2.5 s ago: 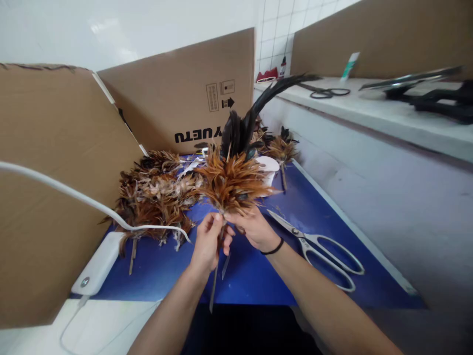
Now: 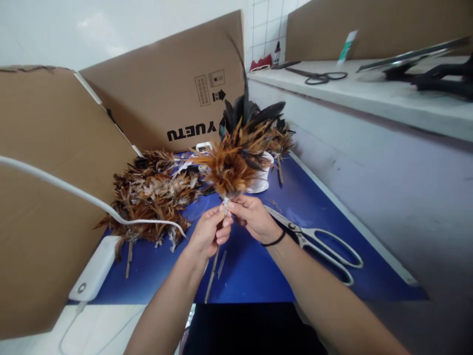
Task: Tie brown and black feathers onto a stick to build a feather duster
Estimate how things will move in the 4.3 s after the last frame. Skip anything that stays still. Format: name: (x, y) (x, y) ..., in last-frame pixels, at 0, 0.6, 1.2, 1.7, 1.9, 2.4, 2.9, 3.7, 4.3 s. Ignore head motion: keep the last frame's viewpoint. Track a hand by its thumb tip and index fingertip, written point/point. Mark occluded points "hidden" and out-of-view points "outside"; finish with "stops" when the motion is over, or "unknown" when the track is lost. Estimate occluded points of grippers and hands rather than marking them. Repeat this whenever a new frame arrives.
brown and black feather duster on a stick: (233, 168) (232, 158) (217, 160) (206, 157) (204, 156) (206, 159) (217, 154) (223, 151) (218, 156)
left hand: (229, 205)/(230, 217) (226, 202)/(227, 211) (222, 203)/(223, 215) (215, 206)/(216, 215) (214, 206)/(217, 216) (216, 213)/(214, 218) (216, 228)/(220, 227) (157, 210)/(157, 204) (218, 199)/(216, 202)
right hand: (228, 203)/(226, 208) (225, 201)/(225, 210) (216, 203)/(219, 212) (208, 203)/(212, 210) (210, 203)/(210, 209) (209, 202)/(210, 206) (212, 199)/(217, 207) (212, 198)/(218, 208) (215, 198)/(221, 207)

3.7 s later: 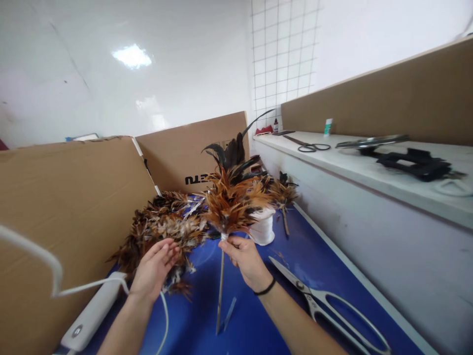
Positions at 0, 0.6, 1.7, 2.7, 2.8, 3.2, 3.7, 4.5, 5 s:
brown and black feather duster on a stick: (231, 202) (227, 205) (225, 209) (223, 207) (222, 207) (219, 215) (221, 219) (232, 236) (234, 237)
left hand: (172, 247)/(171, 241) (224, 243)/(223, 246) (222, 246)/(218, 249) (218, 252)/(221, 261) (217, 251)/(219, 257) (215, 252)/(213, 252) (215, 257)/(216, 255) (212, 278)/(212, 267) (209, 279)/(208, 268)
right hand: (220, 242)/(224, 253) (222, 242)/(227, 252) (224, 250)/(223, 256) (218, 252)/(221, 257) (218, 252)/(221, 257) (218, 256)/(220, 262) (218, 257)/(222, 267) unknown

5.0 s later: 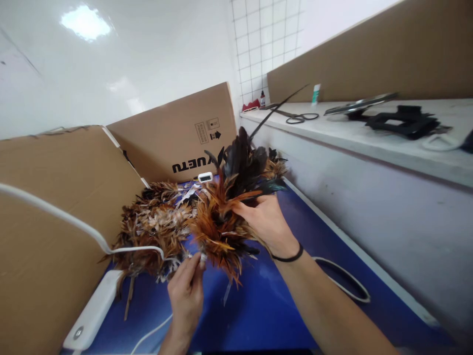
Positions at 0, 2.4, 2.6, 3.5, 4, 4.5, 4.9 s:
brown and black feather duster on a stick: (224, 222) (215, 229) (217, 227) (213, 221) (196, 213) (194, 212) (198, 215)
left hand: (203, 266)/(202, 255) (207, 266)/(206, 285) (205, 266)/(205, 286) (204, 264)/(208, 271) (195, 256)/(200, 259) stops

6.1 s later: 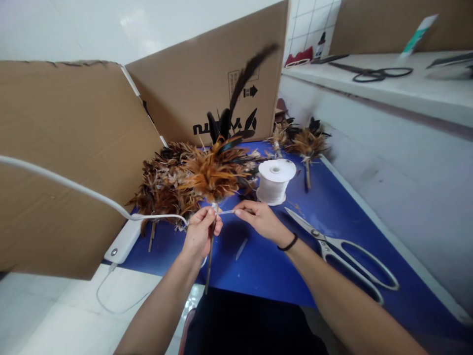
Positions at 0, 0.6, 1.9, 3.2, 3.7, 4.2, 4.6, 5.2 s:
brown and black feather duster on a stick: (217, 172) (223, 165) (223, 163) (218, 165) (214, 165) (214, 166) (216, 166) (220, 165)
large silver scissors: (336, 248) (336, 248) (336, 248) (336, 247) (335, 253) (308, 295) (267, 252) (282, 245)
left hand: (218, 209)/(218, 214) (221, 206)/(225, 208) (228, 203)/(228, 204) (219, 206)/(220, 207) (216, 207)/(219, 208) (216, 206)/(217, 208) (217, 209)/(219, 211) (220, 206)/(223, 208)
right hand: (236, 211)/(234, 215) (236, 211)/(233, 214) (237, 212)/(238, 217) (318, 238)/(312, 231) (340, 260)/(340, 250) (307, 291)/(283, 266) (267, 238)/(251, 248) (274, 247)/(273, 240)

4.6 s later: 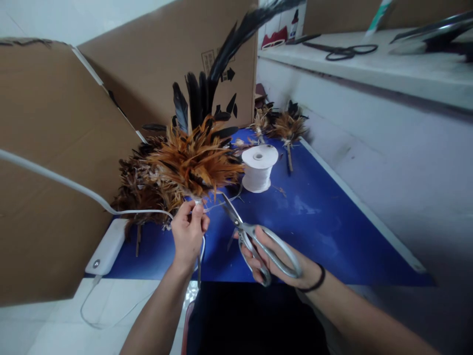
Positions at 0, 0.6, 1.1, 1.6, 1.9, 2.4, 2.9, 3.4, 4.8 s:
brown and black feather duster on a stick: (196, 158) (201, 156) (213, 161) (230, 167) (240, 172) (259, 178) (264, 185) (260, 183) (244, 180)
large silver scissors: (255, 241) (269, 231) (276, 231) (291, 235) stops
left hand: (201, 204)/(204, 206) (205, 200)/(208, 201) (214, 207)/(219, 210) (224, 212)/(228, 216) (230, 215)/(235, 221) (241, 227)/(239, 223) (245, 231)/(242, 232) (243, 231)/(238, 233) (236, 223)/(235, 224)
right hand: (254, 226)/(240, 238) (263, 233)/(261, 226) (270, 232)/(262, 221) (241, 224)/(240, 231) (246, 219)/(243, 225) (244, 216)/(234, 217) (242, 215)/(234, 218) (241, 221)/(237, 223) (242, 238)/(233, 237)

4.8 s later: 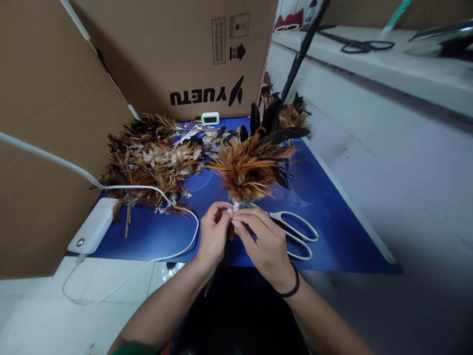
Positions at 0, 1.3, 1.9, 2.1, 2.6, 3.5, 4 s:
brown and black feather duster on a stick: (248, 166) (243, 162) (258, 163) (263, 164) (257, 162) (249, 167) (249, 167)
left hand: (234, 210)/(232, 210) (229, 209)/(227, 209) (234, 213)/(231, 214) (234, 214)/(232, 216) (230, 214)/(230, 214) (233, 221)/(231, 218) (233, 222)/(231, 218)
right hand: (239, 223)/(231, 223) (241, 219)/(240, 226) (241, 219)/(238, 220) (240, 220)/(236, 220) (237, 220)/(239, 227) (245, 228)/(247, 229) (244, 234)/(243, 232)

